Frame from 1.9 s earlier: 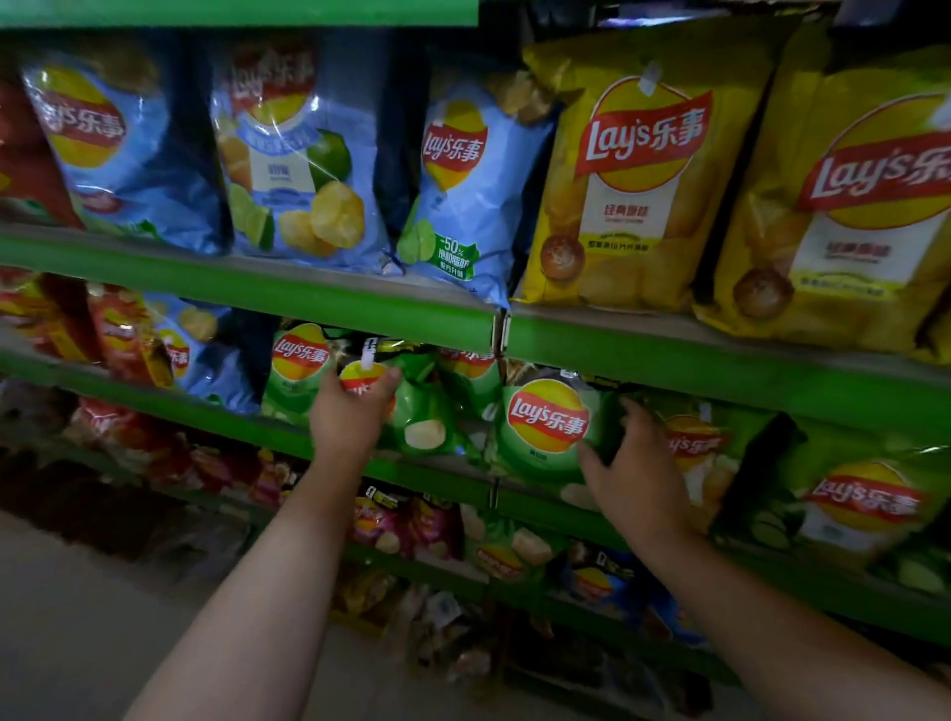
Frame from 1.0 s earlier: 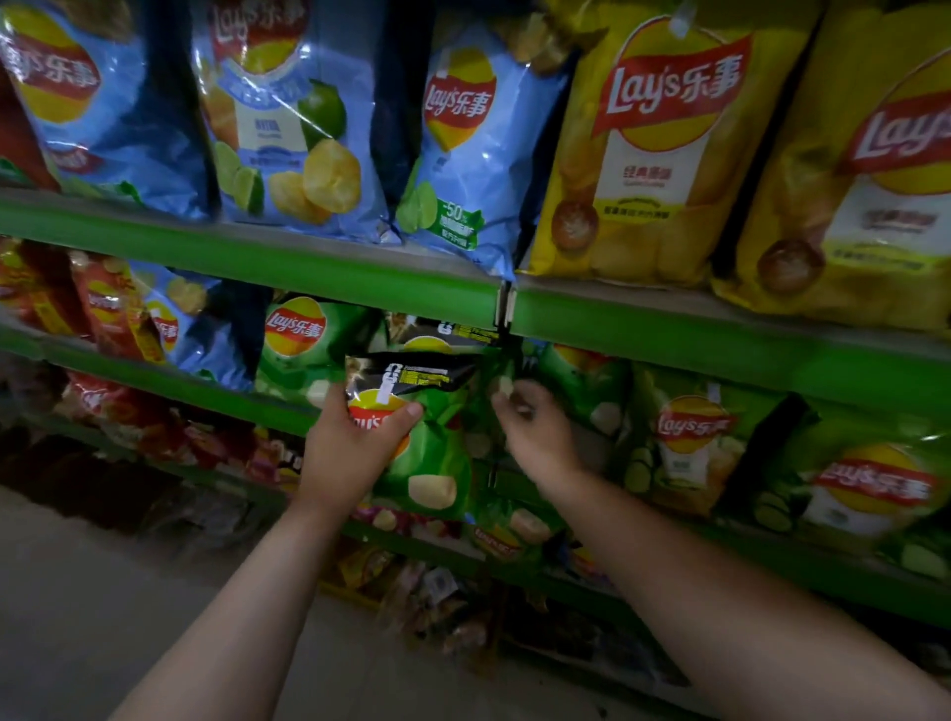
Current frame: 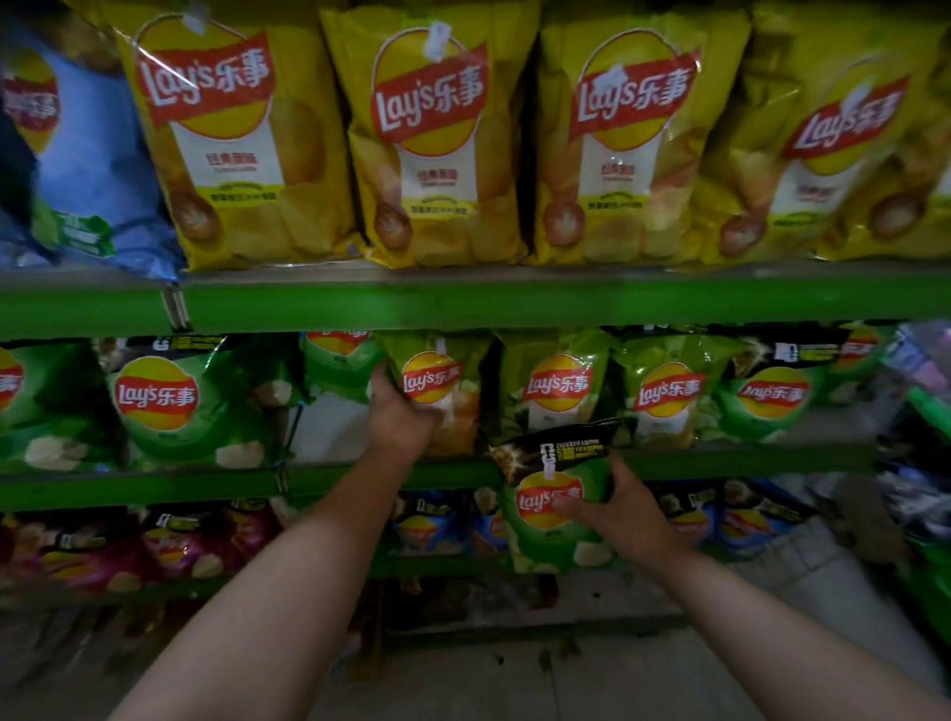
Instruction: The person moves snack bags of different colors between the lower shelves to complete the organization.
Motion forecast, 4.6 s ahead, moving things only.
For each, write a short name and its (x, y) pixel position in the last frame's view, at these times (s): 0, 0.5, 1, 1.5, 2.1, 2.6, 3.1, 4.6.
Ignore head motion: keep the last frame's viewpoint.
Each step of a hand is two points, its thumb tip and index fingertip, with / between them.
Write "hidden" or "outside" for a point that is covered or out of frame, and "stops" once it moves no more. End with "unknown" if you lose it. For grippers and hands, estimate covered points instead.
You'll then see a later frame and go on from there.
green Lay's bag with black top and white tag: (554, 500) (518, 475) (631, 447) (557, 451) (711, 456) (919, 391) (851, 385) (863, 387)
light green cucumber Lay's bag with white tag: (434, 389) (391, 393) (402, 392) (379, 396) (349, 396) stops
light green cucumber Lay's bag: (554, 384) (554, 384) (554, 384) (554, 384) (504, 389) (464, 392) stops
light green cucumber Lay's bag: (669, 391) (669, 391) (669, 391) (669, 391) (669, 391) (722, 371) (670, 380) (569, 385)
left hand: (447, 411)/(389, 361) (404, 421)/(355, 376) (408, 418)/(375, 376) (393, 419)/(342, 371) (478, 410)/(436, 369) (652, 405)/(623, 356) (616, 415)/(599, 354) (587, 431)/(559, 347)
right hand: (554, 499)/(569, 452) (514, 472)/(540, 413) (621, 443)/(663, 407) (562, 444)/(574, 416) (725, 446)/(725, 427) (950, 370)/outside (881, 361)/(892, 350) (690, 344)/(692, 348)

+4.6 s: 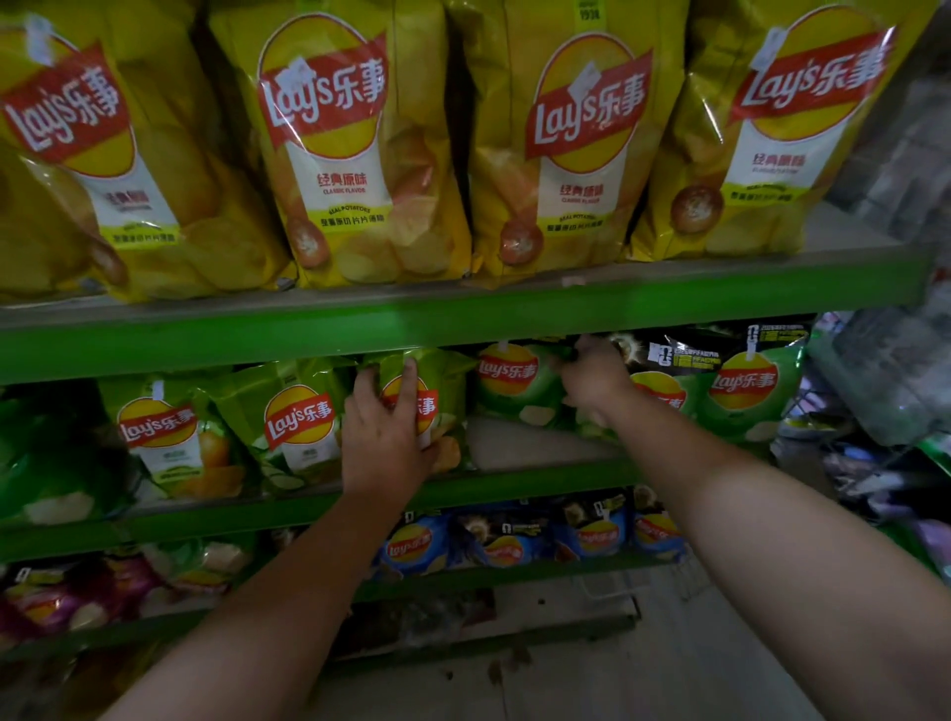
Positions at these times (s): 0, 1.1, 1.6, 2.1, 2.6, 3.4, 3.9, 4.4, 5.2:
green Lay's bag with black top: (45, 468) (45, 468) (45, 468) (45, 468) (45, 468) (45, 468) (45, 468) (45, 468) outside
green Lay's bag with chip pictures and red stripe: (201, 565) (201, 565) (201, 565) (201, 565) (201, 565) (170, 574) (173, 620) (74, 685) outside
left hand: (441, 456)/(400, 367) (395, 456)/(386, 393) (313, 539)/(310, 479) unknown
right hand: (551, 353)/(556, 357) (573, 407)/(571, 396) (585, 592)/(579, 596) unknown

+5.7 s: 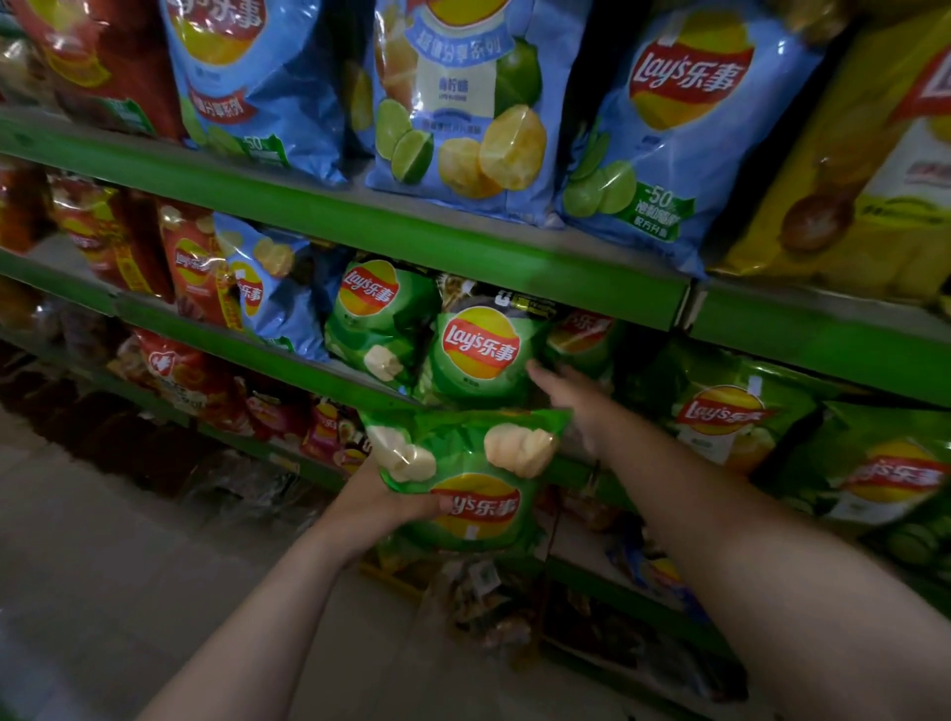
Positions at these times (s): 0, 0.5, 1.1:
green Lay's bag with chip pictures and red stripe: (465, 483) (633, 430) (597, 379)
left hand: (452, 507)/(436, 456) (571, 373)/(548, 359) (511, 393)/(501, 356)
right hand: (521, 358)/(529, 356) (646, 426)/(682, 401) (609, 363)/(648, 350)

